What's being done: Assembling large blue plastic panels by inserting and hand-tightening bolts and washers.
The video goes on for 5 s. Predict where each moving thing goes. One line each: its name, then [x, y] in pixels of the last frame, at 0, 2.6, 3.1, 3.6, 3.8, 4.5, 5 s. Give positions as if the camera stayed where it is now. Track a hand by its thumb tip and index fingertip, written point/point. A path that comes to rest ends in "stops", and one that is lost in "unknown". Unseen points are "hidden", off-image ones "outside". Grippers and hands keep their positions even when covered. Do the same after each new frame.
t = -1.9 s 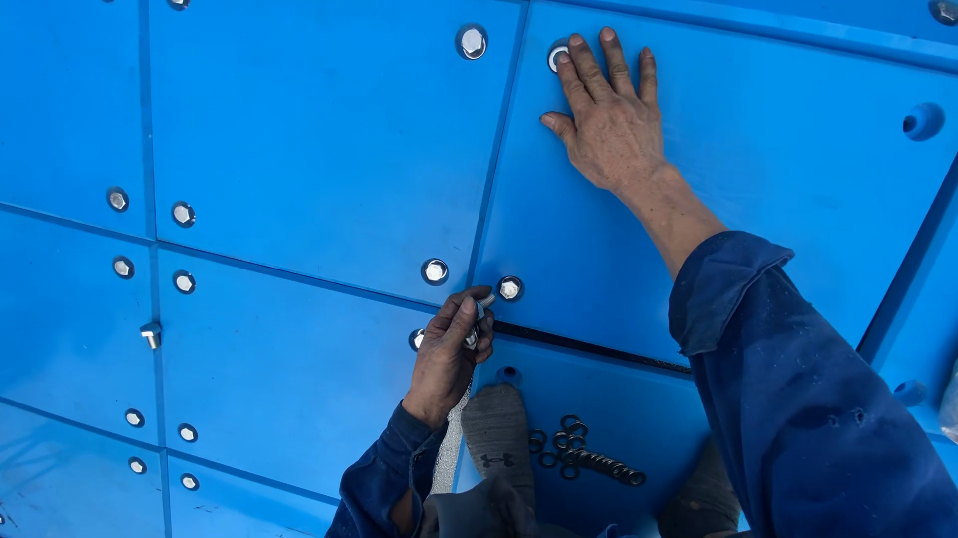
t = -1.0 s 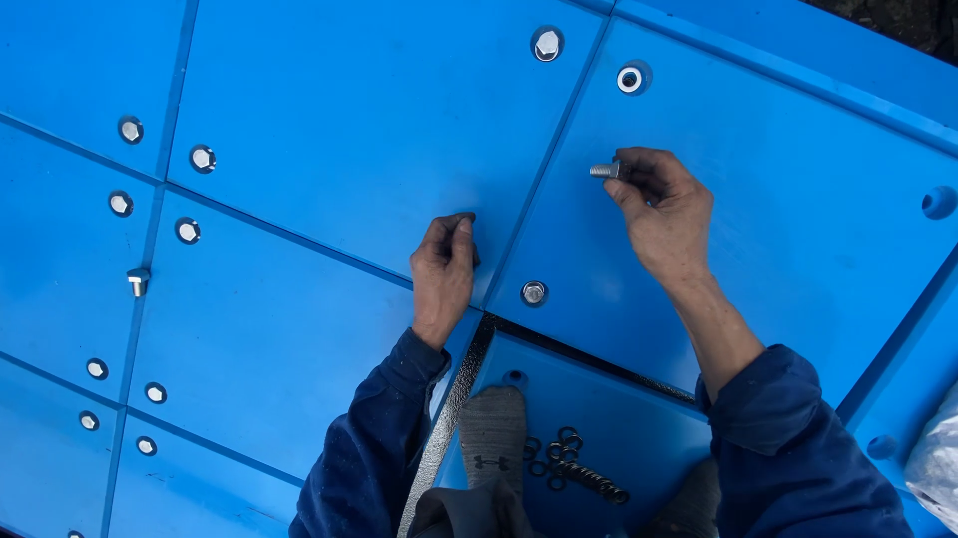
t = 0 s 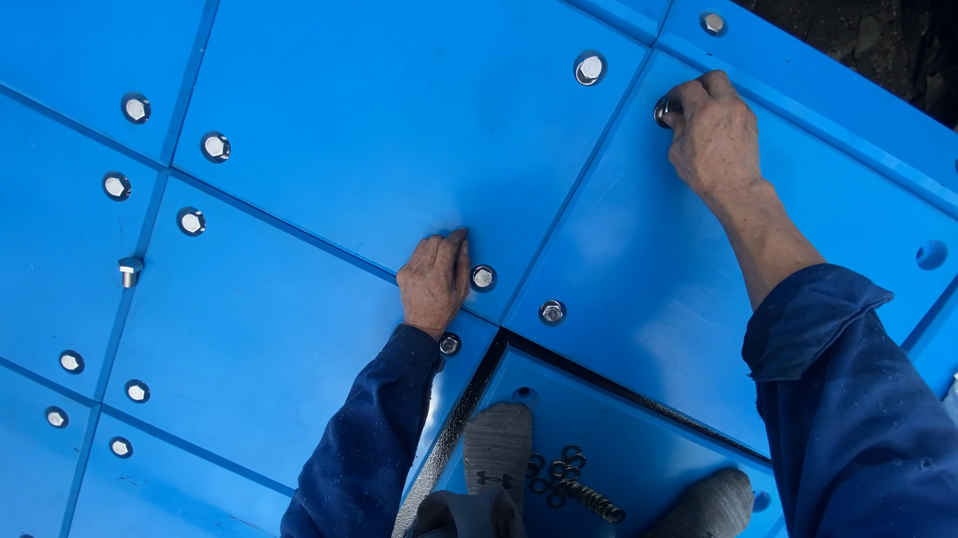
silver hex bolt: [666, 109] hidden hidden [662, 89] [677, 110] [674, 109] hidden

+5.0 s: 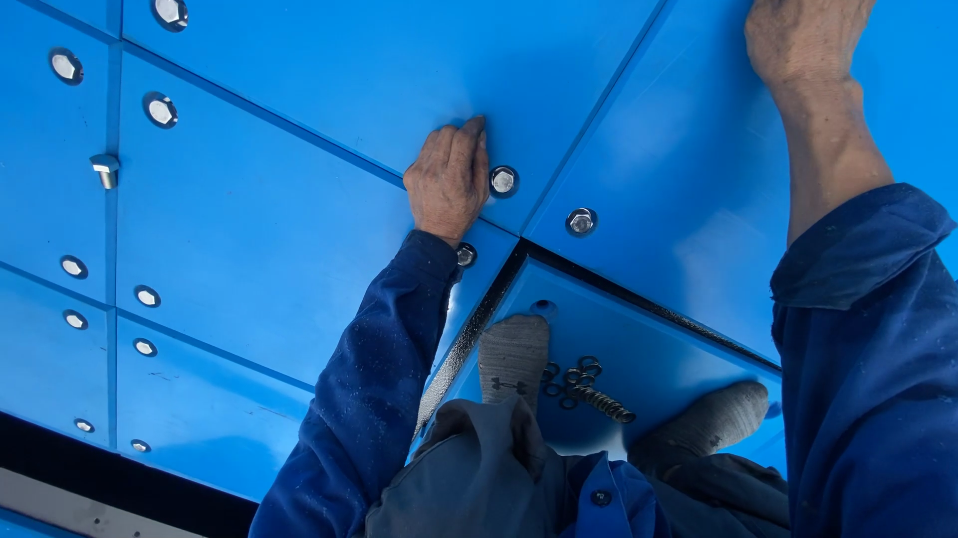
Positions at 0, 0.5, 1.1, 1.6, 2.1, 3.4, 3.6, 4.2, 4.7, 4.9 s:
silver hex bolt: hidden hidden [524, 252] hidden hidden hidden hidden [590, 308] [797, 296] [851, 294]
flat steel washer: hidden hidden hidden [896, 426] [850, 345] [830, 342] stops
flat steel washer: hidden hidden hidden [899, 427] [871, 333] [878, 330] [921, 280] outside stops
left hand: [483, 139]/[481, 125] [483, 132]/[483, 120] [534, 206]/[544, 205] [575, 319]/[575, 306] [573, 310]/[571, 297] [568, 309]/[566, 293] [564, 306]/[562, 291] [609, 268]/[598, 292] [798, 274]/[788, 273] [780, 306]/[773, 286]

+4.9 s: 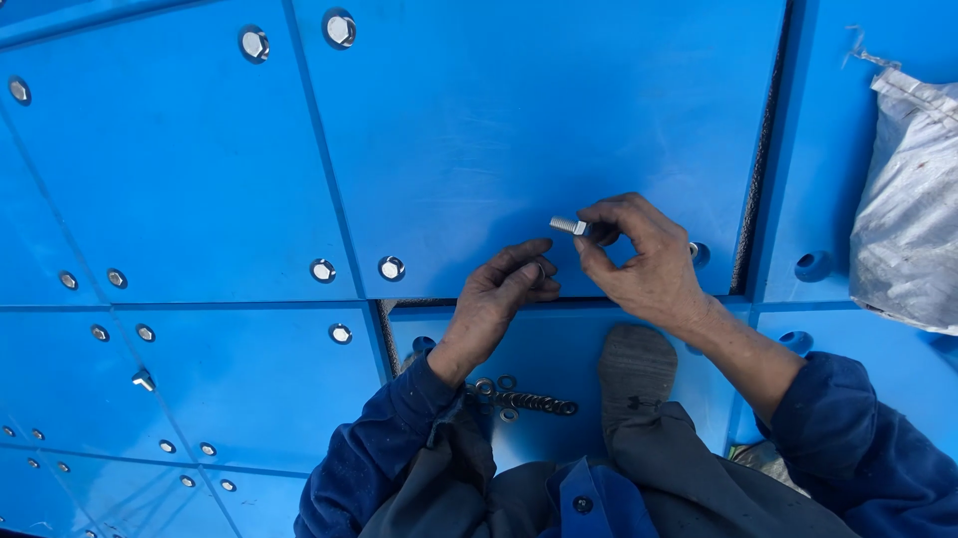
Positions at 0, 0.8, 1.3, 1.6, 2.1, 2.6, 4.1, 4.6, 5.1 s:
silver hex bolt: [569, 226] outside outside outside outside outside outside outside outside
left hand: [524, 266]/[542, 244] [425, 341]/[424, 325] [425, 338]/[424, 324] [425, 339]/[424, 324] [426, 338]/[424, 322] [426, 334]/[424, 320] stops
right hand: [583, 239]/[589, 212] outside outside outside outside outside outside outside [586, 172]/[605, 137]

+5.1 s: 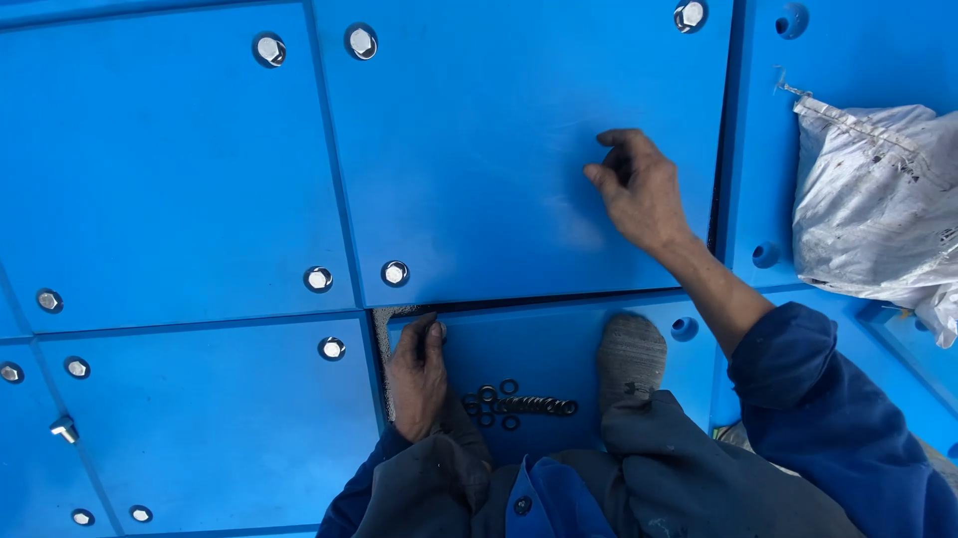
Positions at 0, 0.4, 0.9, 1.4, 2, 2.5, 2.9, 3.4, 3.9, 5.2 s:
silver hex bolt: [64, 429] [64, 429] [64, 429] [64, 429] [58, 426] [48, 394] [514, 335] [683, 271] [684, 248] [681, 247]
flat steel washer: hidden [541, 323] [679, 251] [586, 332] [573, 406] stops
left hand: [440, 329]/[435, 315] [520, 323]/[523, 296] [502, 321]/[501, 304] [455, 316]/[460, 298] [94, 433]/[42, 431] [75, 392]/[69, 397] [495, 336]/[499, 330] [550, 323]/[534, 286] [532, 314]/[520, 272] [530, 310]/[522, 273]
right hand: [598, 168]/[613, 139] [549, 332]/[544, 321] [684, 250]/[685, 244] [590, 330]/[590, 321] [621, 280]/[623, 263] [535, 321]/[530, 303] [527, 356]/[513, 326] [674, 290]/[685, 271] [683, 263]/[691, 245] [674, 258]/[692, 245]

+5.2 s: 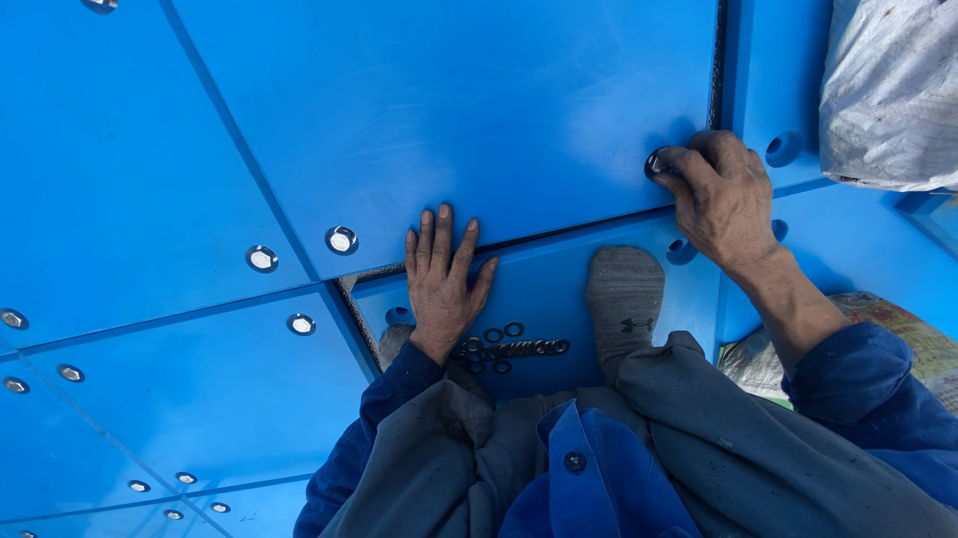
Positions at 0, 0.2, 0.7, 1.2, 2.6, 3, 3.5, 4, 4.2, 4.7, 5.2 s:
left hand: [495, 260]/[475, 224] [494, 259]/[474, 223] [484, 258]/[465, 224] [345, 243]/[315, 245] [354, 249]/[326, 250] [357, 254]/[333, 248] [474, 271]/[485, 215] [574, 235]/[595, 170] [575, 249]/[595, 183] [459, 205]/[433, 161] [517, 283]/[524, 256]
right hand: [652, 178]/[674, 160] [652, 179]/[678, 160] [653, 177]/[668, 158] [663, 199]/[714, 160] outside outside outside outside outside [657, 59]/outside [772, 246]/[810, 223]

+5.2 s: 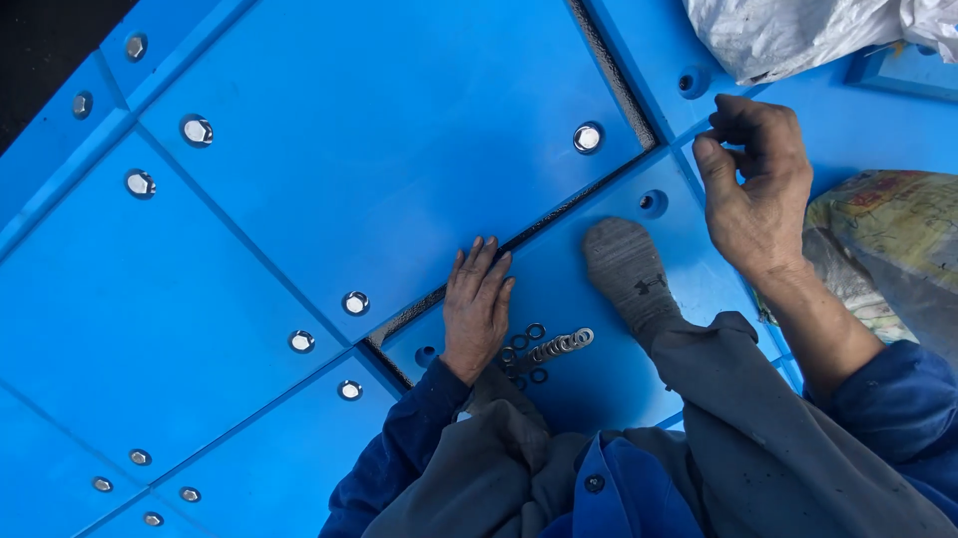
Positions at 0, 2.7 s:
left hand: [512, 282]/[509, 256] [422, 347]/[333, 337]

